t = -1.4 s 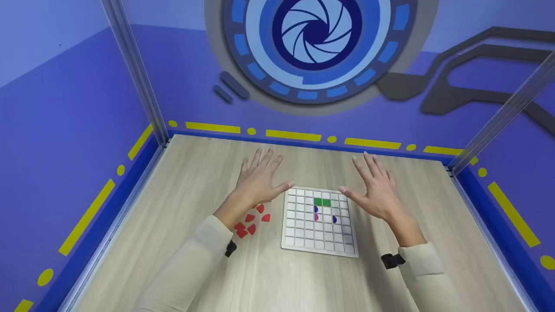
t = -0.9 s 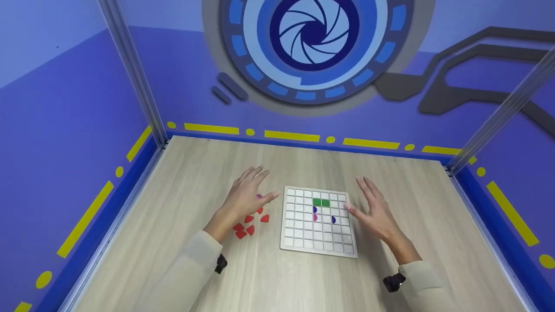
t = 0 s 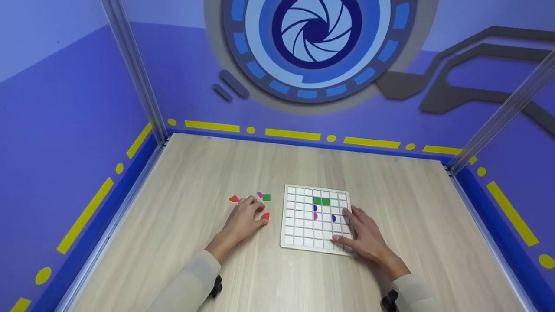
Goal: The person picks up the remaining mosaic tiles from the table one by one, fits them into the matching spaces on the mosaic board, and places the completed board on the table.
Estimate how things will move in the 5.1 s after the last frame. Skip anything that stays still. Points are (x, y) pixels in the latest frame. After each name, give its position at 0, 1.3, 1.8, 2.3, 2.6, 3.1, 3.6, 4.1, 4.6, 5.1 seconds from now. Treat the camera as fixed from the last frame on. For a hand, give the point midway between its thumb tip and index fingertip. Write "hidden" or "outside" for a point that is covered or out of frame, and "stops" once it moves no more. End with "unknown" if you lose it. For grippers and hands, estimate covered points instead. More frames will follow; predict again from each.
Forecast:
red quarter-circle tile: (265, 216) (267, 214) (267, 213) (281, 209) (297, 213) (308, 220) stops
left hand: (269, 217) (271, 217) (271, 217) (284, 212) (300, 215) (310, 221) stops

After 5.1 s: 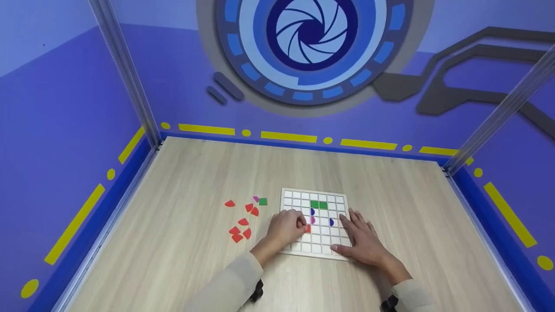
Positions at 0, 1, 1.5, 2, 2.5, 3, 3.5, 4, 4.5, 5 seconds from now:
red quarter-circle tile: (249, 207) (249, 207) (249, 208) (250, 209) (250, 209) (248, 210) (269, 212) (293, 214) (315, 227) (315, 230)
left hand: (307, 229) (288, 215) (257, 205) (254, 208) (254, 212) (254, 211) (264, 207) (295, 213) (317, 225) (318, 228)

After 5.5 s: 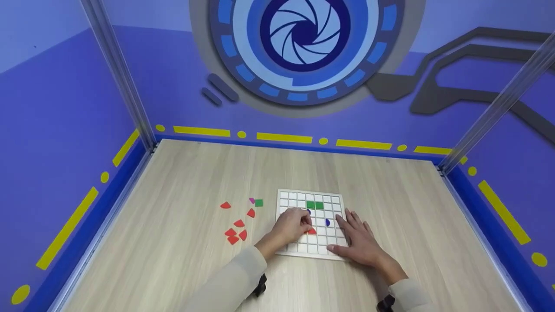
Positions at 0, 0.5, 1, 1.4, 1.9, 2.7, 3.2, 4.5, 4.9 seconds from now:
left hand: (314, 229) (313, 228) (285, 215) (263, 210) (257, 214) (254, 214) (252, 219) (306, 233) (309, 237)

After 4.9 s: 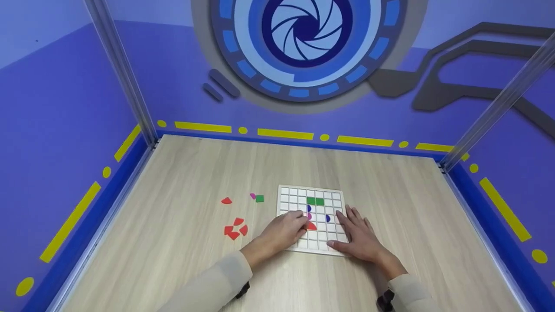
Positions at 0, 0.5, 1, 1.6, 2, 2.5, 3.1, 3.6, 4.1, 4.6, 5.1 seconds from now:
left hand: (309, 233) (309, 239) (311, 233) (309, 236) (310, 234) (312, 236) (306, 233) (303, 231) (260, 205) (233, 203) (233, 206)

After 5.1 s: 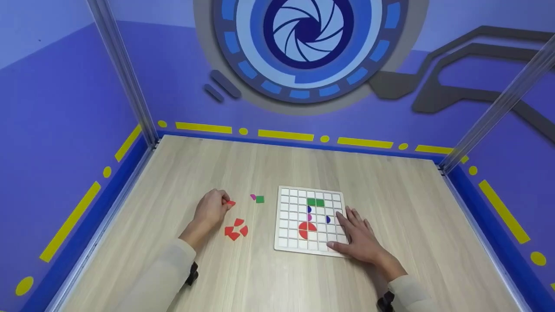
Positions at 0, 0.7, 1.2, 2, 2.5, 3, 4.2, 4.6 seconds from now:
red quarter-circle tile: (231, 204) (253, 207) (294, 220) (313, 235) stops
left hand: (233, 207) (256, 208) (296, 222) (313, 233) (316, 235) (316, 235) (260, 198) (259, 200)

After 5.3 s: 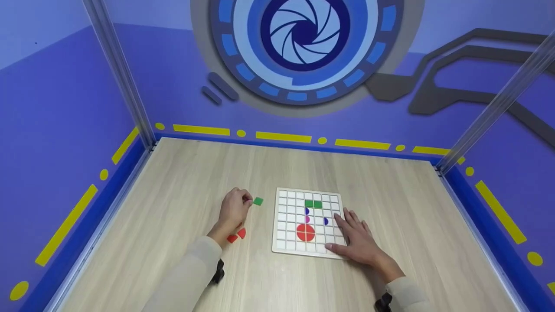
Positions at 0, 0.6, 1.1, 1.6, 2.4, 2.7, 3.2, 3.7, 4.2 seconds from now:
pink semicircle tile: (250, 201) (250, 201) (247, 205) (247, 205) (287, 200) (305, 204) (325, 211) stops
left hand: (254, 204) (255, 205) (253, 205) (254, 207) (293, 202) (310, 205) (328, 209) stops

